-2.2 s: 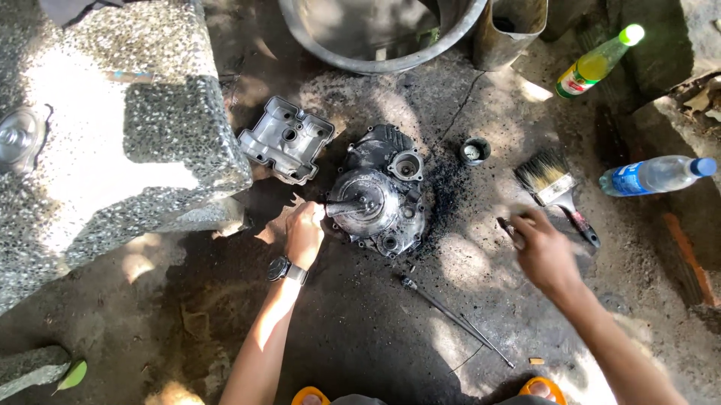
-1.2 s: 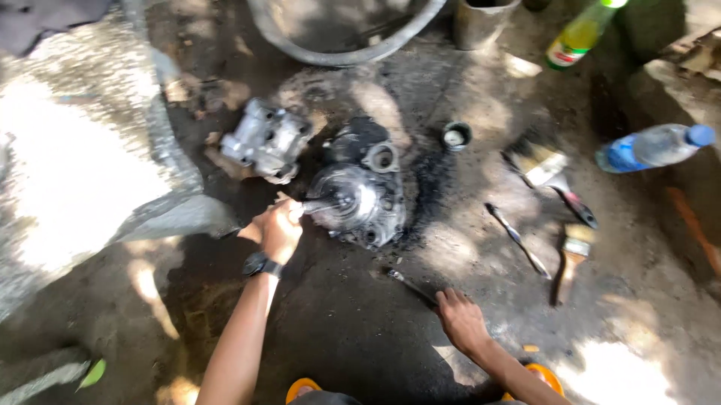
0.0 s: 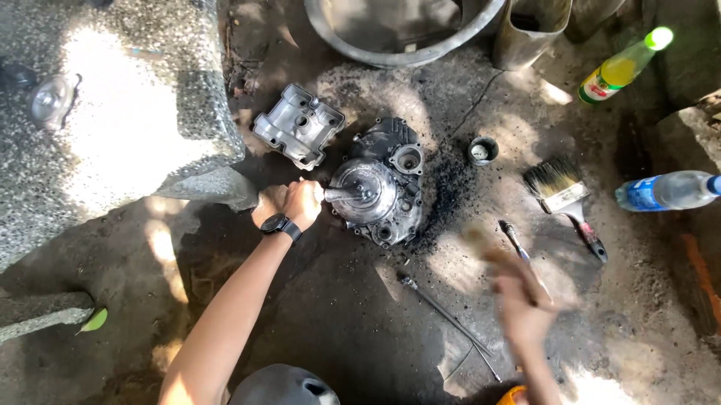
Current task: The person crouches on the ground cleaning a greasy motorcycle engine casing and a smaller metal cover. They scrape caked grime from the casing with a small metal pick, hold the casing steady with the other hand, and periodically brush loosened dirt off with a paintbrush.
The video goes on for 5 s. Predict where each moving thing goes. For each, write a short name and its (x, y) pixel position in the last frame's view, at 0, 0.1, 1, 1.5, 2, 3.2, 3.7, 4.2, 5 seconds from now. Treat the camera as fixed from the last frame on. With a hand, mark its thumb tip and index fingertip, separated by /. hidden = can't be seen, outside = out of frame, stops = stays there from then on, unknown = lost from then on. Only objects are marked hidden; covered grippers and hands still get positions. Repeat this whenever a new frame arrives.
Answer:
small wooden-handled paintbrush: (505, 264) (451, 247) (388, 252) (424, 258) (443, 249) (403, 277) (460, 203) (480, 174) (411, 130)
left hand: (316, 194)/(319, 195) (316, 197)/(319, 195) (340, 201)/(338, 190) (347, 201)/(345, 190) (317, 215)/(312, 212) (338, 248)/(330, 235) (337, 257)/(330, 246) (353, 286)/(349, 265) (315, 205)/(312, 195)
right hand: (511, 267)/(508, 255) (457, 256)/(454, 245) (384, 272)/(387, 268) (426, 275)/(423, 266) (447, 267)/(441, 253) (415, 280)/(409, 273) (459, 221)/(459, 205) (470, 181)/(448, 163) (415, 123)/(411, 120)

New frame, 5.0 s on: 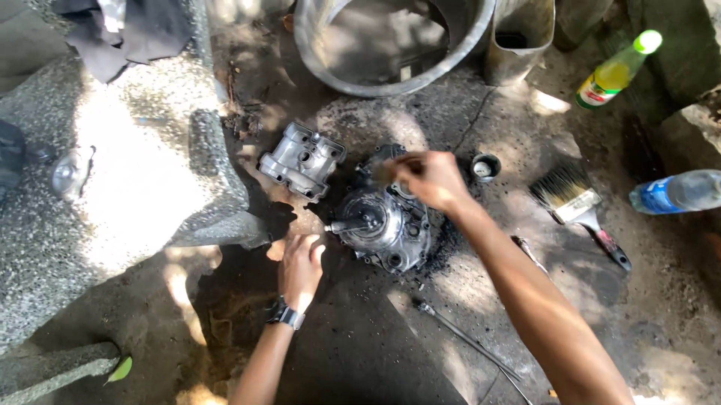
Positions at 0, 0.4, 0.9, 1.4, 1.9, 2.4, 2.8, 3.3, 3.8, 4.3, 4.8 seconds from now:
small wooden-handled paintbrush: (403, 168) (400, 140) (386, 177) (373, 179) (375, 166) (405, 162) (354, 197) (406, 125) (404, 147) (417, 137) (416, 131)
left hand: (319, 247)/(315, 237) (326, 243)/(324, 231) (325, 236)/(326, 231) (325, 232)/(325, 229) (327, 234)/(325, 232) (313, 254)/(310, 240) (331, 306)/(325, 289) (319, 291)/(316, 280) (329, 294)/(327, 283) (331, 303)/(328, 292) (334, 301)/(333, 291)
right hand: (406, 161)/(402, 158) (388, 145)/(386, 148) (383, 181)/(375, 178) (379, 179)/(374, 182) (376, 152)/(374, 153) (403, 176)/(394, 173) (373, 179)/(365, 177) (398, 133)/(400, 137) (411, 132)/(412, 134) (406, 139)/(411, 146) (405, 143)/(408, 154)

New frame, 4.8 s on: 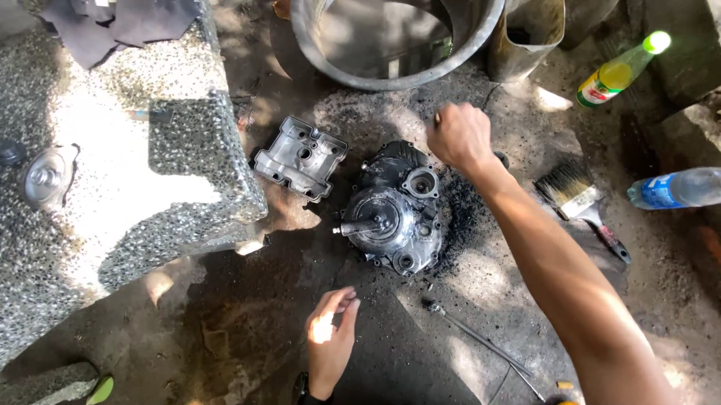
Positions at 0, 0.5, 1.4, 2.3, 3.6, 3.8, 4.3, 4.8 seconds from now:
small wooden-handled paintbrush: (437, 121) (469, 127) (465, 208) (482, 218) (457, 235) (486, 240) (437, 233) (530, 295)
left hand: (354, 300)/(352, 289) (348, 289)/(344, 279) (332, 257)/(323, 238) (365, 276)/(354, 253) (393, 306)/(377, 274) (394, 309)/(380, 274) (396, 307)/(383, 275) (404, 311)/(394, 278)
right hand: (426, 134)/(427, 146) (459, 134)/(459, 136) (469, 208)/(465, 204) (477, 228)/(465, 211) (456, 237)/(448, 233) (477, 237)/(467, 229) (441, 236)/(434, 232) (522, 305)/(514, 287)

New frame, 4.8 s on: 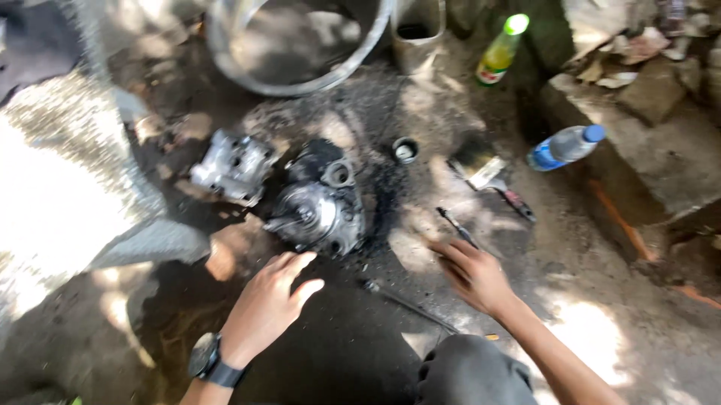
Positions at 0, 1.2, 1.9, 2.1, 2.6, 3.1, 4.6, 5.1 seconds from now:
small wooden-handled paintbrush: (446, 255) (546, 272) stops
dirty blue and white toothbrush: (464, 234) (464, 234) (463, 218) (448, 170) (421, 153) (421, 156) (347, 212) (352, 228)
left hand: (318, 282)/(311, 255) (323, 278)/(315, 256) (315, 289)/(310, 268) (285, 293)/(280, 278) (236, 242)/(235, 240) (240, 232)/(244, 222) (245, 233)/(253, 220) (246, 229)/(253, 221)
right hand: (439, 265)/(432, 250) (473, 246)/(483, 232) (471, 233)/(472, 231) (451, 177)/(450, 170) (425, 152)/(421, 157) (429, 156)/(424, 161) (356, 224)/(351, 219) (355, 226)/(350, 222)

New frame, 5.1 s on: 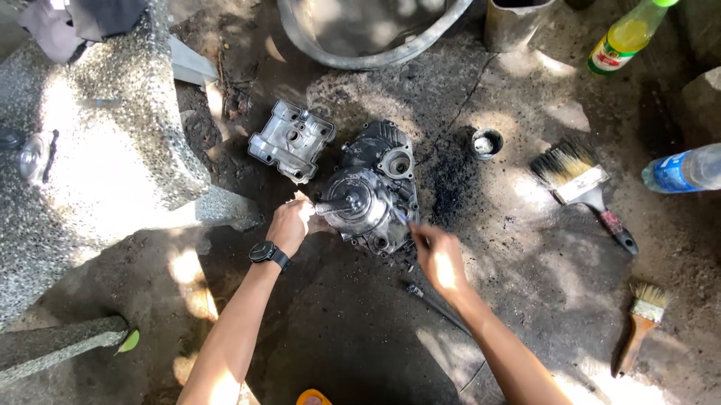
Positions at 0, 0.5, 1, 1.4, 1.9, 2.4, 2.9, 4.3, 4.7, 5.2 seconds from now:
dirty blue and white toothbrush: (411, 227) (401, 219) (407, 207) (406, 193) (409, 197) (421, 199) (426, 198) (444, 183) (530, 153) (515, 143)
right hand: (415, 227)/(409, 221) (408, 237)/(404, 229) (415, 220)/(410, 212) (413, 197)/(404, 192) (419, 201)/(410, 196) (430, 212)/(425, 203) (433, 212)/(428, 201) (470, 194)/(450, 187) (534, 164)/(532, 160) (525, 146)/(514, 144)

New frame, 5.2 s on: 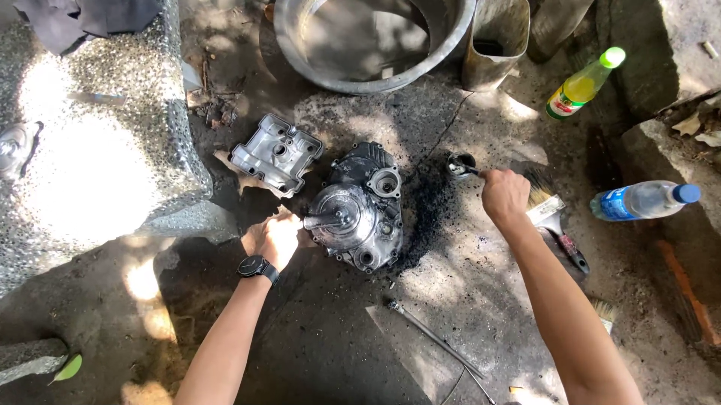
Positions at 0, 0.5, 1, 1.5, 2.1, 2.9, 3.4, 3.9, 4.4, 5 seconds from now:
dirty blue and white toothbrush: (482, 174) (486, 186) (425, 219) (420, 206) (422, 206) (430, 206) (430, 216) (413, 215) (382, 197) (377, 199)
right hand: (491, 177)/(482, 175) (494, 192)/(491, 186) (443, 228)/(439, 221) (435, 210)/(428, 205) (436, 210)/(431, 206) (440, 211)/(435, 208) (440, 219)/(436, 215) (427, 217)/(420, 210) (397, 190)/(408, 194) (390, 187)/(403, 191)

